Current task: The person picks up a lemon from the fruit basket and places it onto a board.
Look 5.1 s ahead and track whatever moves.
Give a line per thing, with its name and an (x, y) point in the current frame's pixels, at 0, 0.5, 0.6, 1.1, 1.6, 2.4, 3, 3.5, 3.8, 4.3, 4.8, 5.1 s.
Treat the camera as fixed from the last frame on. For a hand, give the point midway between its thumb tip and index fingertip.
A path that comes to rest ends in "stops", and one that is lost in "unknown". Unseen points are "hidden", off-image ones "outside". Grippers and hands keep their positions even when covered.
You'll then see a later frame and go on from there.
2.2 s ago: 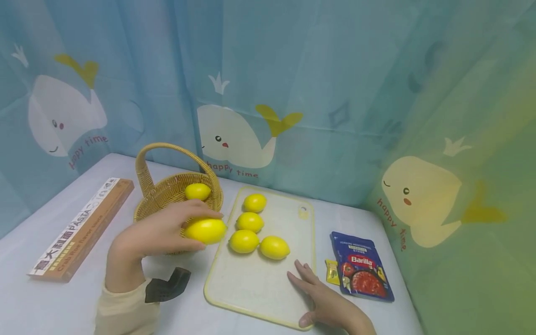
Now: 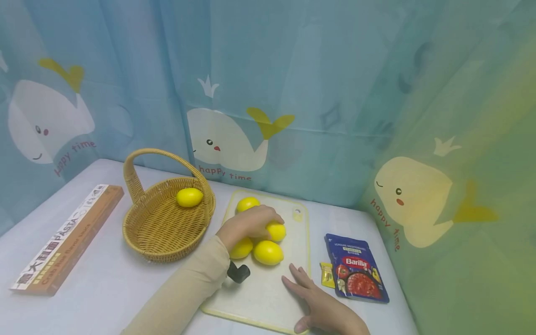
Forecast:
left hand: (286, 230) (286, 231) (286, 231) (286, 232) (286, 232) (273, 232) (241, 230) (206, 209) (204, 200) (201, 189) (202, 194) (200, 196)

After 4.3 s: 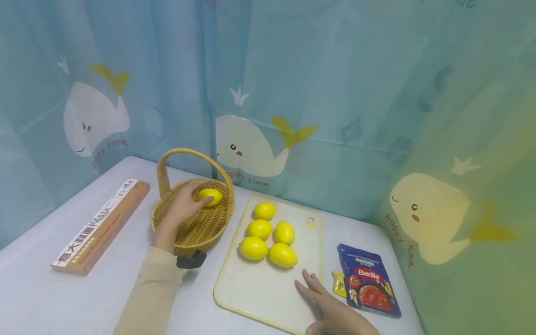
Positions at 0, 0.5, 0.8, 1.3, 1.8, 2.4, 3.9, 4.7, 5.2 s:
yellow lemon: (210, 197) (210, 198) (210, 197) (210, 198) (208, 196) (208, 199) (211, 210) stops
left hand: (223, 189) (223, 194) (221, 196) (221, 200) (219, 202) (221, 204) (224, 208) stops

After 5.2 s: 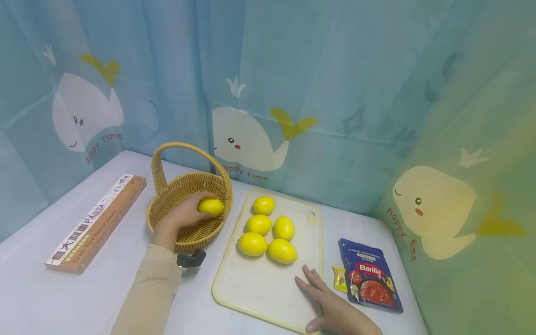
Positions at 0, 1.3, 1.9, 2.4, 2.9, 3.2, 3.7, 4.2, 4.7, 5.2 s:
yellow lemon: (211, 207) (207, 202) (204, 200) (201, 199) (199, 198) (197, 199) (198, 202) (199, 207) (205, 215) (224, 225)
left hand: (224, 206) (220, 201) (217, 199) (215, 197) (212, 197) (211, 198) (211, 200) (213, 207) (220, 214) (241, 225)

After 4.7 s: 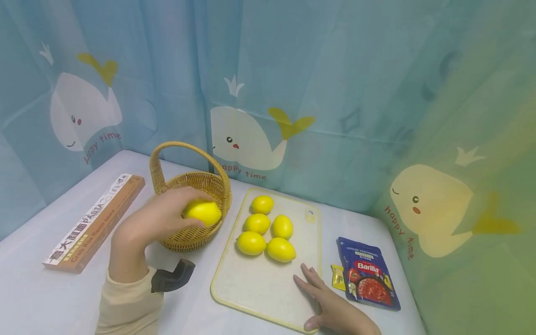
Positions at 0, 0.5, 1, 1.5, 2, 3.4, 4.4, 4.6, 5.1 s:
yellow lemon: (204, 214) (223, 224) (241, 233) (252, 233) (256, 230) (277, 203) (281, 205) (282, 206) (281, 210)
left hand: (218, 213) (240, 224) (257, 233) (268, 234) (271, 231) (293, 204) (296, 205) (296, 206) (295, 210)

